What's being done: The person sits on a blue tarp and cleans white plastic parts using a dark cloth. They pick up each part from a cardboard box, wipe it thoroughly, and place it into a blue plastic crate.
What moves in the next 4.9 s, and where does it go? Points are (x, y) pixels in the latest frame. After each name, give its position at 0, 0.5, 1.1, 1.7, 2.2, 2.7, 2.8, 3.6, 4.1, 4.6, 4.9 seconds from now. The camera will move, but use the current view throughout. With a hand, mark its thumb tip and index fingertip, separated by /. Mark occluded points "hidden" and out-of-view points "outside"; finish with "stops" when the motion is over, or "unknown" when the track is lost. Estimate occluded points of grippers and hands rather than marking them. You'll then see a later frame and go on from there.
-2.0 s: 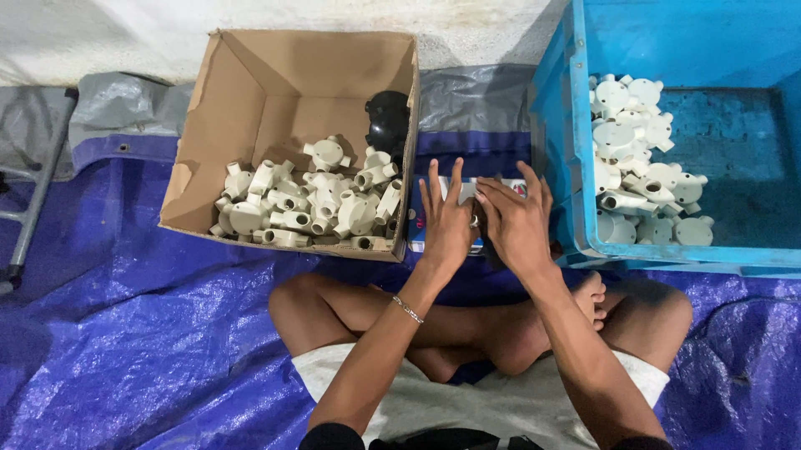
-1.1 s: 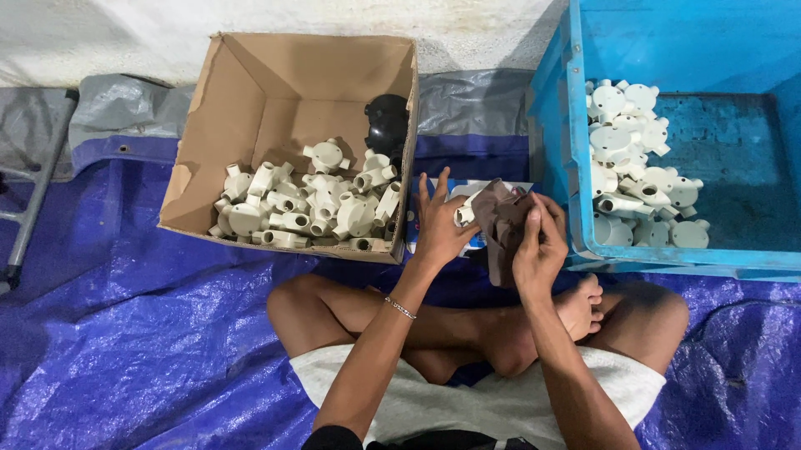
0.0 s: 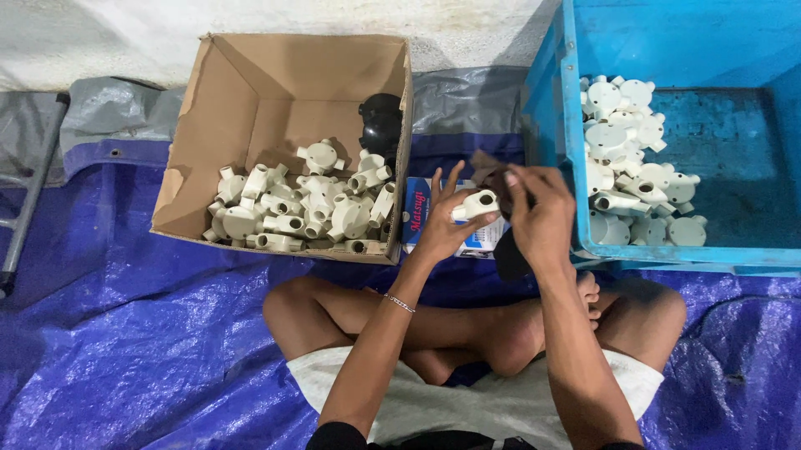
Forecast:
dark brown cloth: (496, 185) (480, 191) (488, 201) (496, 218) (488, 219) (495, 230) (493, 217) (496, 224) (492, 202) (482, 193) (464, 202)
white plastic junction box: (476, 206) (472, 207) (474, 210) (473, 212) (468, 199) (471, 207) (471, 204) (469, 207) (466, 205) (459, 203) (466, 203)
left hand: (497, 217)/(487, 193) (489, 221)/(471, 201) (490, 221)/(472, 202) (490, 226)/(480, 202) (473, 211)/(463, 197) (480, 221)/(473, 203) (478, 216)/(470, 198) (477, 222)/(475, 203) (480, 222)/(475, 191) (462, 228)/(466, 193) (463, 228)/(459, 201)
right hand: (510, 176)/(508, 166) (485, 203)/(484, 182) (498, 194)/(483, 175) (506, 196)/(488, 182) (494, 231)/(486, 206) (499, 186)/(481, 177) (493, 199)/(483, 183) (517, 204)/(494, 189) (477, 189)/(473, 174) (473, 208)/(470, 189) (463, 198)/(462, 183)

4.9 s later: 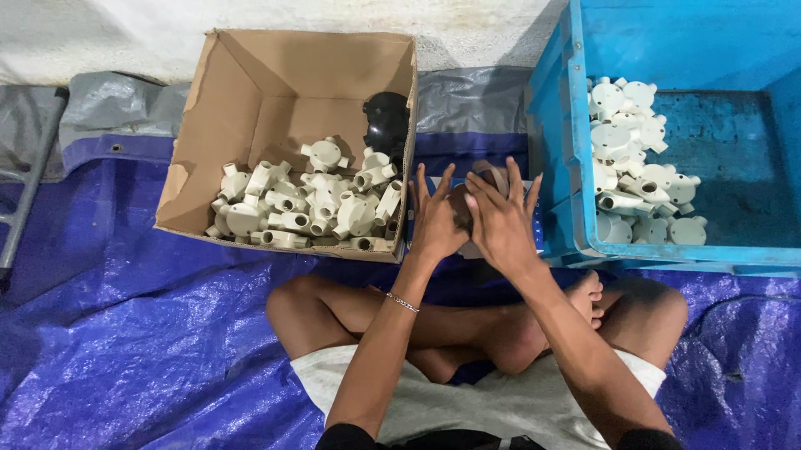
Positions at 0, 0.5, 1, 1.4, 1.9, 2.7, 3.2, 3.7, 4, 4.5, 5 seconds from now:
dark brown cloth: (471, 200) (502, 238) (515, 228) (511, 212) (506, 193) (520, 218) (545, 174) (488, 209) (497, 207) (491, 218) (507, 232)
white plastic junction box: (472, 201) (485, 201) (491, 201) (481, 204) (475, 199) (474, 208) (469, 207) (467, 205) (470, 210) (470, 209) (469, 203)
left hand: (468, 226)/(464, 200) (492, 227)/(477, 196) (497, 220)/(496, 193) (489, 221)/(480, 199) (489, 212)/(476, 193) (485, 213)/(465, 215) (485, 240)/(453, 192) (469, 234)/(464, 195) (474, 233)/(467, 193) (475, 235)/(466, 193) (476, 230)/(454, 190)
right hand: (470, 196)/(468, 181) (533, 219)/(518, 200) (553, 208)/(529, 188) (540, 184)/(516, 166) (496, 212)/(491, 187) (527, 203)/(518, 193) (588, 170)/(563, 152) (464, 230)/(461, 218) (481, 207)/(479, 197) (475, 213)/(481, 188) (510, 233)/(491, 202)

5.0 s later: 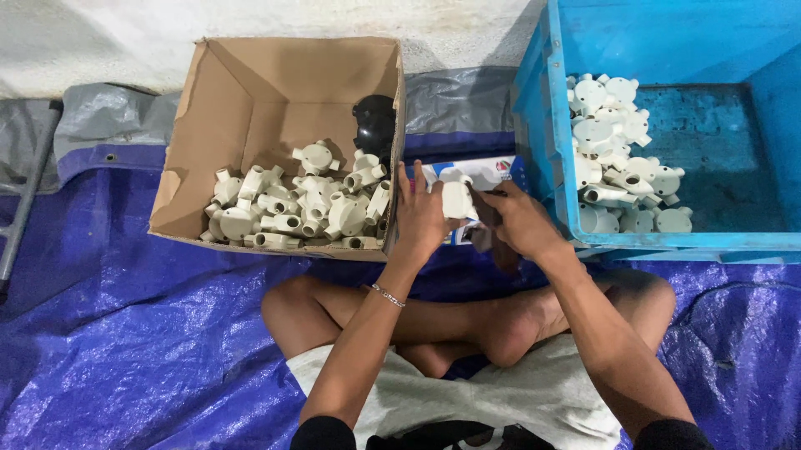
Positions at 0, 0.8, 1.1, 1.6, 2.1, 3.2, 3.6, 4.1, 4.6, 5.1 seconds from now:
dark brown cloth: (496, 228) (476, 238) (482, 233) (489, 213) (478, 210) stops
white plastic junction box: (457, 200) (453, 206) (454, 206) (448, 199) (471, 181) (626, 176) (625, 180) (625, 159) (671, 142) (671, 142)
left hand: (464, 226)/(441, 187) (452, 233)/(437, 191) (456, 232)/(438, 192) (449, 223)/(429, 184) (468, 209)/(457, 160) (619, 193)/(603, 158) (609, 179)/(601, 149) (618, 157)/(615, 147) (448, 142)/(443, 122) (366, 195)/(354, 177)
right hand: (498, 228)/(478, 198) (473, 190)/(474, 176) (486, 179)/(482, 169) (486, 188)/(500, 164) (486, 216)/(488, 154) (634, 191)/(637, 149) (613, 188)/(610, 158) (611, 159)/(614, 144) (451, 128)/(456, 123) (381, 183)/(382, 180)

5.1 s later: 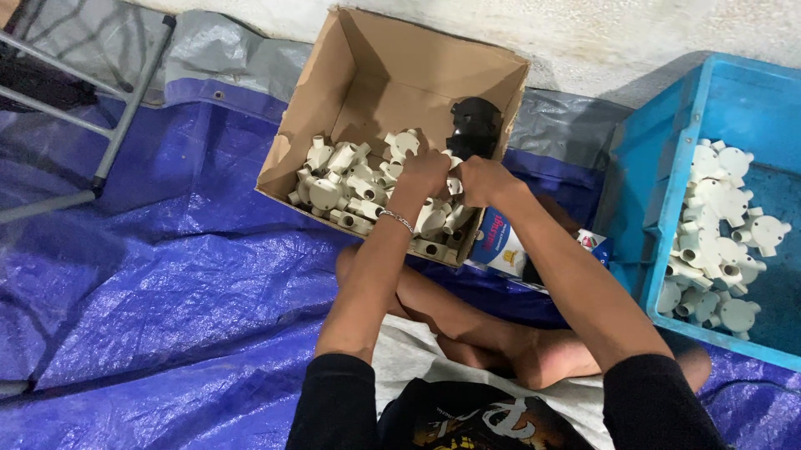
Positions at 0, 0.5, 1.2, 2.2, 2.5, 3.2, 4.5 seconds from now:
dark brown cloth: (551, 231) (551, 231) (551, 231) (600, 253) (626, 261) (569, 253) (551, 242)
white plastic junction box: (451, 179) (446, 169) (528, 230) (530, 241) (533, 243) (534, 247) (523, 244)
left hand: (447, 197)/(439, 176) (433, 172)/(432, 165) (537, 253)/(528, 215) (537, 260)/(519, 220) (540, 272)/(524, 224) (530, 270)/(527, 230) (522, 263)/(525, 227)
right hand: (470, 195)/(470, 192) (450, 184)/(452, 166) (531, 236)/(535, 218) (627, 226)/(649, 206) (633, 212)/(651, 201) (551, 247)/(556, 237) (529, 260)/(527, 252)

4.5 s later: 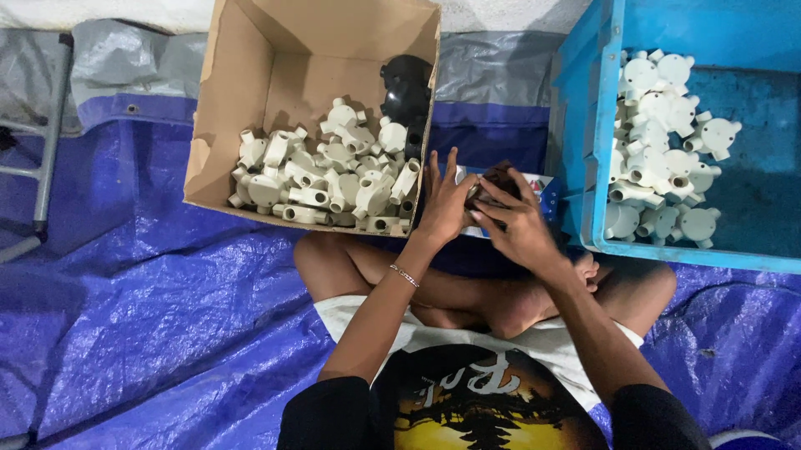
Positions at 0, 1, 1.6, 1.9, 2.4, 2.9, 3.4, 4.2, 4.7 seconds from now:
dark brown cloth: (496, 190) (516, 181) (518, 189) (509, 192) (517, 192) (513, 187) (498, 195) (497, 195) (505, 187)
right hand: (477, 213)/(474, 206) (492, 197)/(492, 188) (494, 207)/(494, 200) (488, 213)/(487, 212) (497, 198)/(500, 193) (490, 197)/(491, 188) (474, 213)/(476, 206) (472, 216)/(473, 208) (489, 204)/(490, 195)

